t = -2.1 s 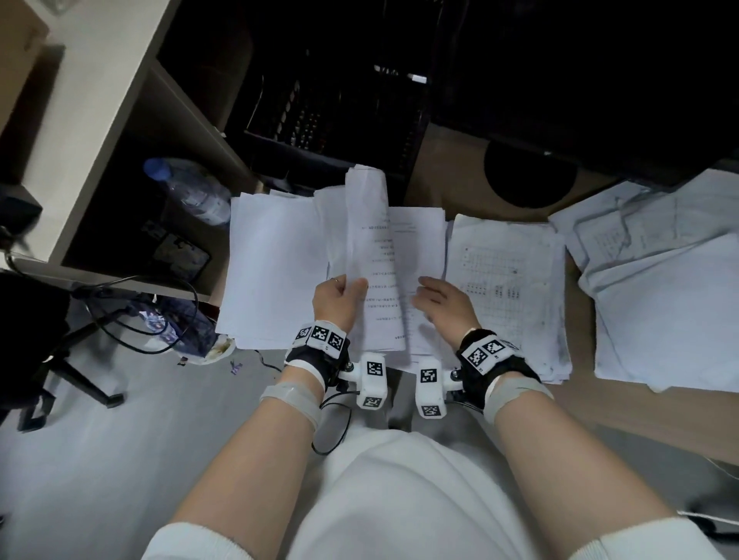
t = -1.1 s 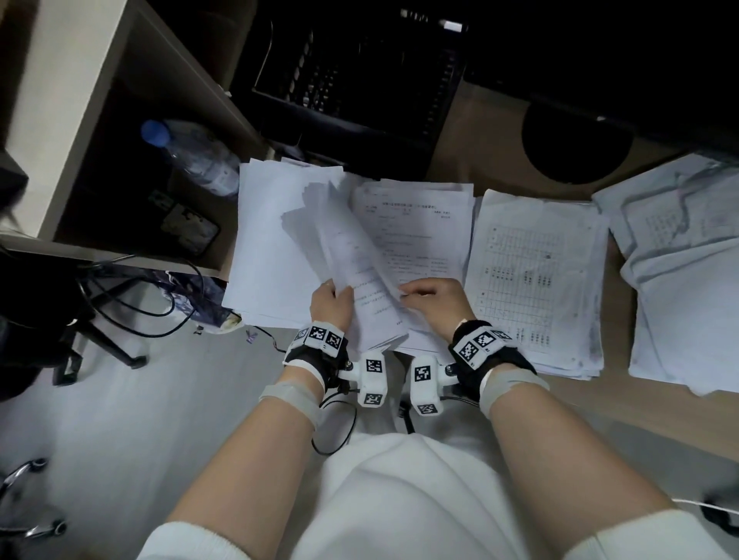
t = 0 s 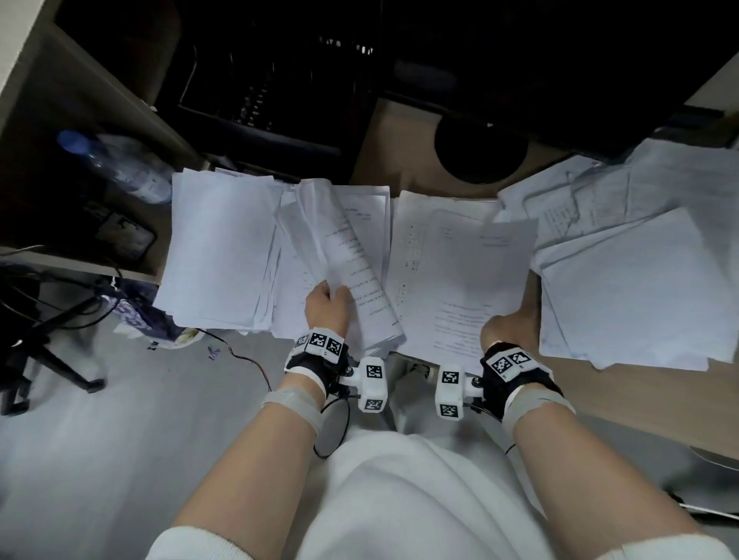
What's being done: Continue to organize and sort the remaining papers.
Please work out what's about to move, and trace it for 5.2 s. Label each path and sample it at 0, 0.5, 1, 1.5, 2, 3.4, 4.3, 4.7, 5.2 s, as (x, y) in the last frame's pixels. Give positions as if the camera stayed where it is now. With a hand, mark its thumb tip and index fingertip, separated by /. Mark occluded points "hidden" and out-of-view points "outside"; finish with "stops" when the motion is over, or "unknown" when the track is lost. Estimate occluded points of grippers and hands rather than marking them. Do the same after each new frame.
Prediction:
curled bundle of papers: (337, 263) (278, 269) (274, 262) (280, 253) (332, 262) (359, 212) (394, 258) (350, 261) (322, 246)
sparsely printed sheet: (407, 257) (443, 263) (444, 263) hidden hidden hidden hidden hidden hidden
printed sheet with heading: (360, 248) (360, 248) (344, 260) (398, 263) (455, 267) (458, 252) (458, 252) hidden hidden
sheet with dense paragraphs: hidden hidden hidden hidden hidden hidden (563, 229) (491, 269) (437, 255)
left hand: (343, 290)/(346, 296) (287, 297)/(288, 301) (275, 290)/(277, 290) (284, 276)/(287, 281) (335, 288)/(340, 292) (366, 243)/(361, 245) (390, 274)/(392, 301) (351, 276)/(355, 302) (329, 267)/(321, 277)

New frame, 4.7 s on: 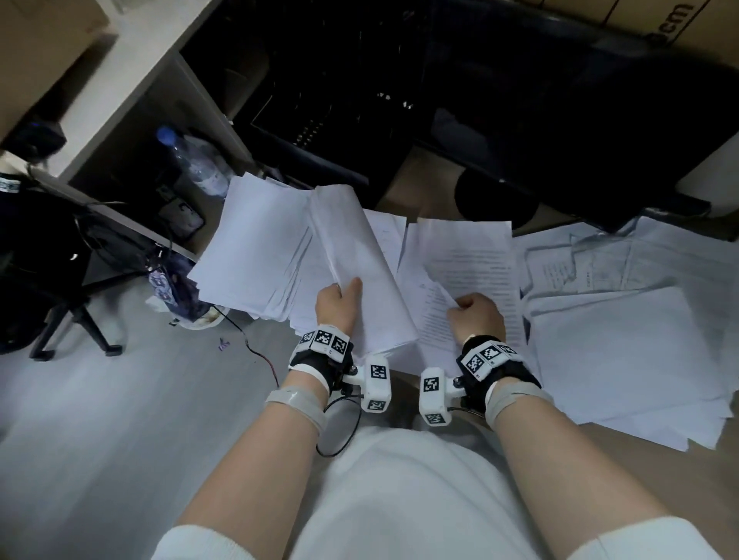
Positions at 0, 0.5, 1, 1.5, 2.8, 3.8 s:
curled bundle of papers: (358, 268) (338, 253) (350, 210) (345, 219) (372, 287) (348, 215)
sheet with dense paragraphs: (468, 289) (424, 269) (424, 269) (424, 269) hidden hidden
printed question sheet: hidden hidden hidden (421, 217) (453, 290) (472, 290)
left hand: (356, 282)/(354, 303) (340, 271)/(331, 279) (334, 223)/(316, 246) (351, 249)/(347, 248) (383, 304)/(373, 307) (368, 240)/(362, 256)
right hand: (458, 310)/(454, 304) (370, 276)/(388, 268) (379, 246)/(388, 232) (388, 244)/(377, 250) (480, 304)/(506, 293) (371, 242)/(377, 236)

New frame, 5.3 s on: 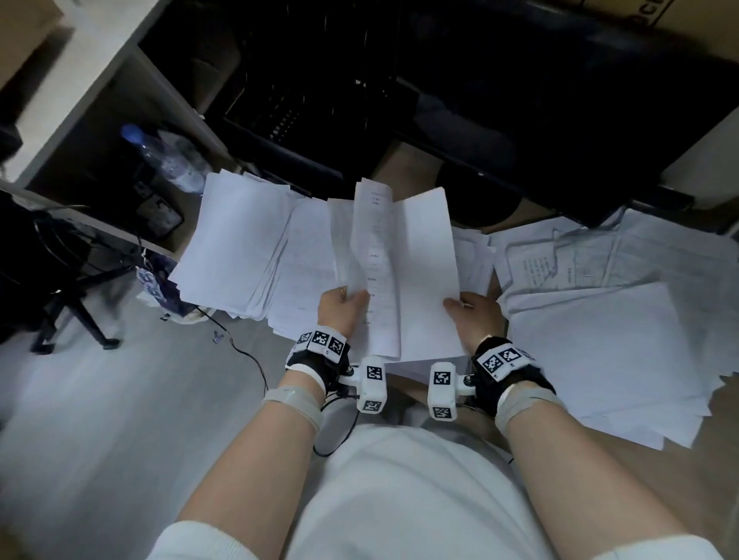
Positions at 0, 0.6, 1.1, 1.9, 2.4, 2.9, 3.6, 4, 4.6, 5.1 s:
curled bundle of papers: (369, 268) (201, 223) (164, 213) (314, 248) (266, 244) (232, 233) (262, 224) (289, 244) (290, 261) (245, 240)
blank white sheet: (423, 275) (283, 236) (250, 234) (228, 244) stops
faintly printed sheet: hidden hidden hidden hidden (413, 230) (357, 253) (362, 244) (362, 244) hidden hidden
sheet with printed table: hidden hidden hidden hidden hidden hidden hidden (282, 235) (314, 259) (288, 250)
left hand: (368, 294)/(367, 305) (213, 260)/(202, 274) (166, 242)/(165, 260) (309, 267)/(293, 285) (275, 272)/(267, 290) (234, 255)/(229, 270) (264, 240)/(259, 250) (293, 256)/(282, 279) (291, 282)/(276, 297) (240, 257)/(238, 275)
right hand: (447, 297)/(451, 314) (311, 260)/(313, 272) (242, 262)/(260, 260) (364, 266)/(359, 274) (430, 264)/(435, 265) (297, 273)/(298, 264) (275, 252)/(293, 247) (345, 261)/(347, 262) (368, 285)/(371, 299) (340, 291)/(355, 293)

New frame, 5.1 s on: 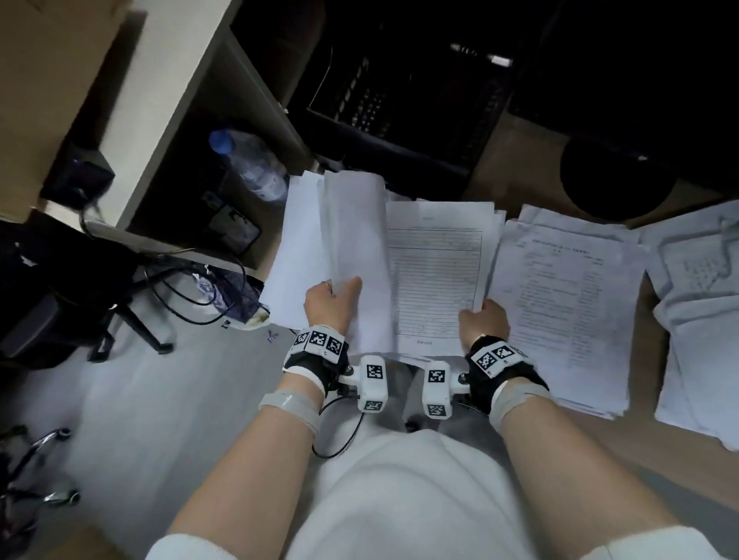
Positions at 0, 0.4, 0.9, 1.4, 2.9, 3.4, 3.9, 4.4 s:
curled bundle of papers: (356, 260) (418, 242) (477, 265) (497, 292) hidden hidden hidden hidden
sheet with printed table: (436, 279) (452, 270) (452, 270) (452, 270) hidden hidden hidden hidden
printed text sheet: hidden hidden hidden hidden (530, 229) (344, 249) (327, 253) (330, 253)
left hand: (355, 282)/(349, 301) (412, 263)/(398, 278) (457, 288)/(450, 304) (479, 306)/(483, 324) (402, 267)/(387, 257) (285, 287)/(280, 268) (305, 291)/(302, 272) (496, 293)/(495, 281)
right hand: (467, 310)/(477, 308) (436, 264)/(459, 255) (495, 280)/(480, 280) (534, 324)/(540, 296) (559, 281)/(580, 274) (384, 283)/(381, 291) (363, 286)/(360, 288) (555, 317)/(568, 310)

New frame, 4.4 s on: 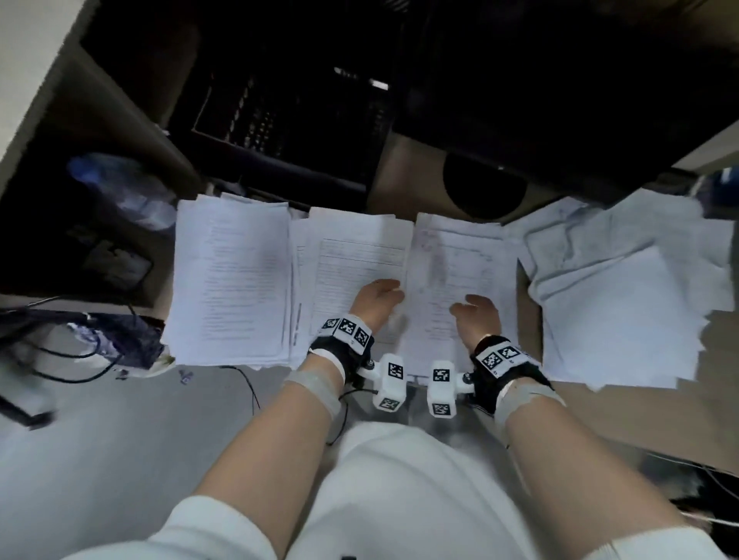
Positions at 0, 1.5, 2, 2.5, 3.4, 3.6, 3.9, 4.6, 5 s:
printed question sheet: (462, 294) (477, 292) (483, 292) stops
stack of printed forms: (352, 275) (352, 275) (363, 282) (356, 280) (354, 286) (352, 289) (352, 293) (352, 284) (356, 281)
left hand: (398, 295)/(397, 284) (420, 294)/(397, 273) (358, 315)/(326, 297) (366, 295)/(356, 302) (362, 282)/(355, 303) (357, 283)/(346, 301) (360, 284)/(346, 299) (361, 296)/(344, 297) (381, 292)/(349, 288)
right hand: (451, 309)/(460, 301) (518, 299)/(542, 282) (393, 301)/(398, 299) (347, 317)/(347, 314) (348, 308)/(347, 299) (374, 293)/(372, 293) (392, 291)/(414, 278) (386, 286)/(384, 296) (377, 293)/(370, 294)

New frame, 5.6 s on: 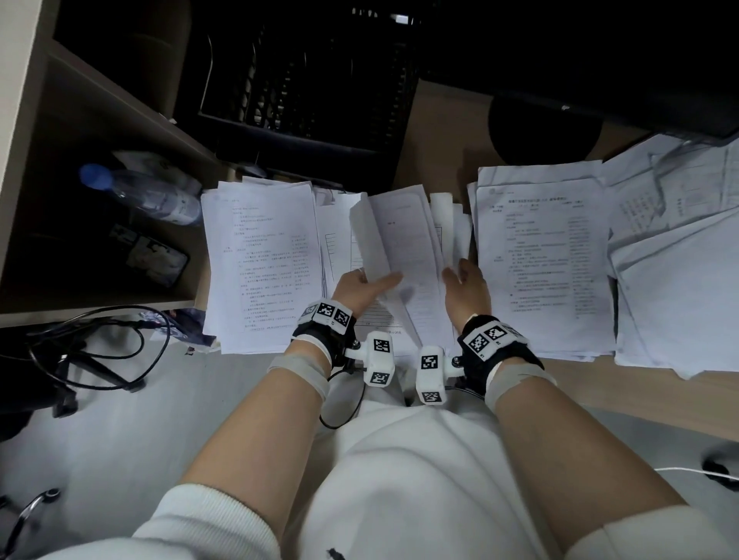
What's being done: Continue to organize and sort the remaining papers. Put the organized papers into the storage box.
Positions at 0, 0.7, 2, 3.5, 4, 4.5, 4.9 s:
printed sheet with red marks: hidden (543, 265) (522, 265) stops
messy pile of loose papers: (676, 260) (676, 260) (687, 241) (671, 248) (673, 247) (685, 249) (682, 248)
left hand: (396, 275)/(381, 275) (552, 255)/(560, 262) (713, 276)/(678, 265) outside/(707, 170) (714, 243)/(703, 237) (737, 269)/(714, 264) outside
right hand: (449, 270)/(446, 271) (610, 286)/(601, 284) outside outside outside outside outside

